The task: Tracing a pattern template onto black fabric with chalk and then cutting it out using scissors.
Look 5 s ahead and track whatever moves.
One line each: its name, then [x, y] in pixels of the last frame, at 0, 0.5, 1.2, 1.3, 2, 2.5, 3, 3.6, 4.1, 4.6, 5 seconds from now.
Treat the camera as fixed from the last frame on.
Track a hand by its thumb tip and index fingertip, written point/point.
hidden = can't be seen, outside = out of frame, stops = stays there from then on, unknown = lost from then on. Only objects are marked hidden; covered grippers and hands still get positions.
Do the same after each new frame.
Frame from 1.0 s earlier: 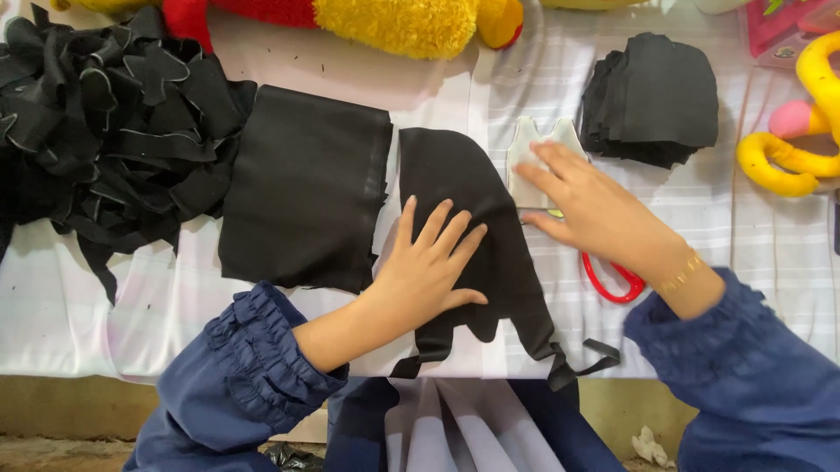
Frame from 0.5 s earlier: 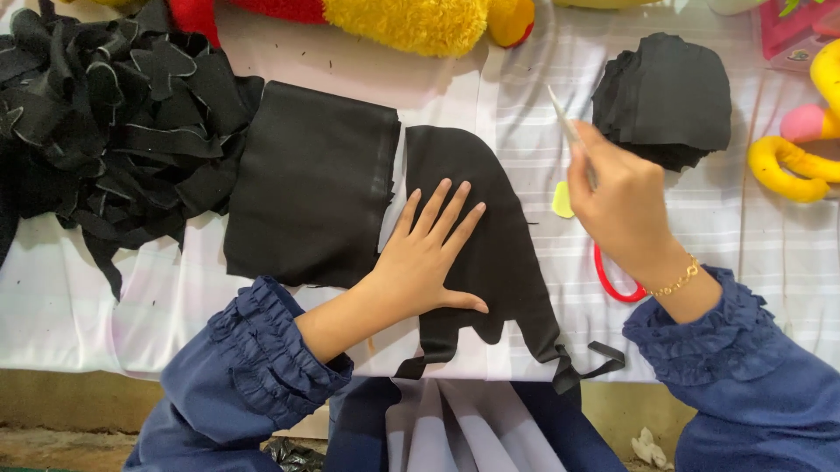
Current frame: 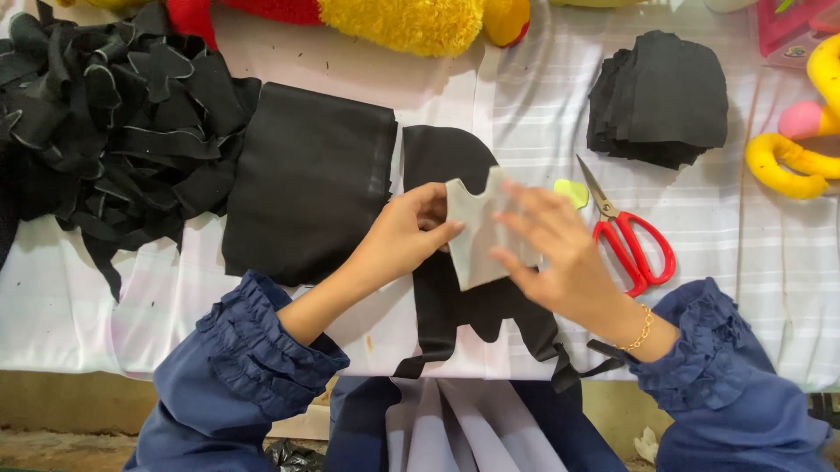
white pattern template: [480, 232] [473, 260] [481, 264] [480, 263] [482, 266] stops
yellow tailor's chalk: [571, 193] [571, 193] [571, 193] [571, 193] [568, 191] [570, 194] [572, 195] [559, 190] [510, 196] [509, 205] [506, 198]
left hand: [463, 225]/[464, 196] [441, 252]/[441, 209] [447, 254]/[448, 213] [446, 251]/[448, 210] [449, 253]/[474, 258] [480, 316]/[466, 251] [479, 315]/[473, 247] [489, 294]/[489, 239] [487, 294]/[502, 250] stops
right hand: [486, 257]/[491, 217] [493, 257]/[488, 227] [498, 250]/[488, 218] [498, 252]/[488, 219] [555, 217]/[575, 182] [551, 216]/[581, 194] [549, 215]/[579, 193] [547, 205]/[552, 182] [504, 192]/[507, 196] [508, 206]/[507, 209] [501, 196]/[504, 200]

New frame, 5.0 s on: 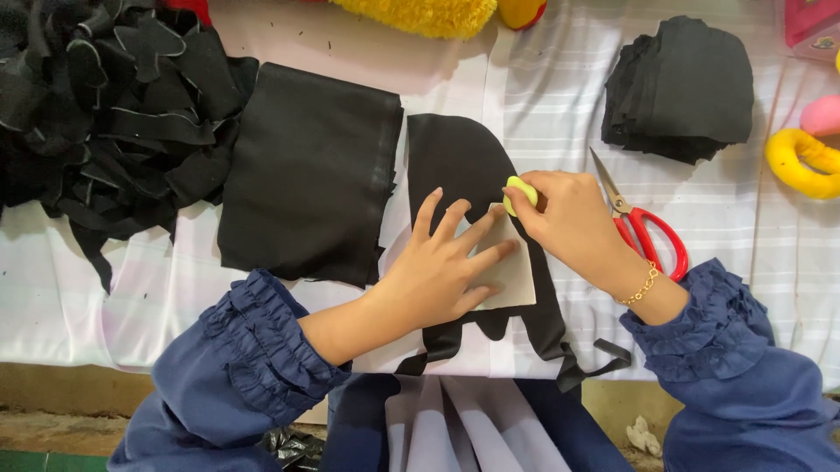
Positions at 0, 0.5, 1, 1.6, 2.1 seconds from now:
yellow tailor's chalk: [520, 195] [535, 226] [508, 196] [498, 195] [496, 209]
right hand: [511, 191]/[514, 195] [528, 225]/[529, 228] [508, 196]/[502, 192] [497, 197]/[495, 194] [510, 199]/[501, 204]

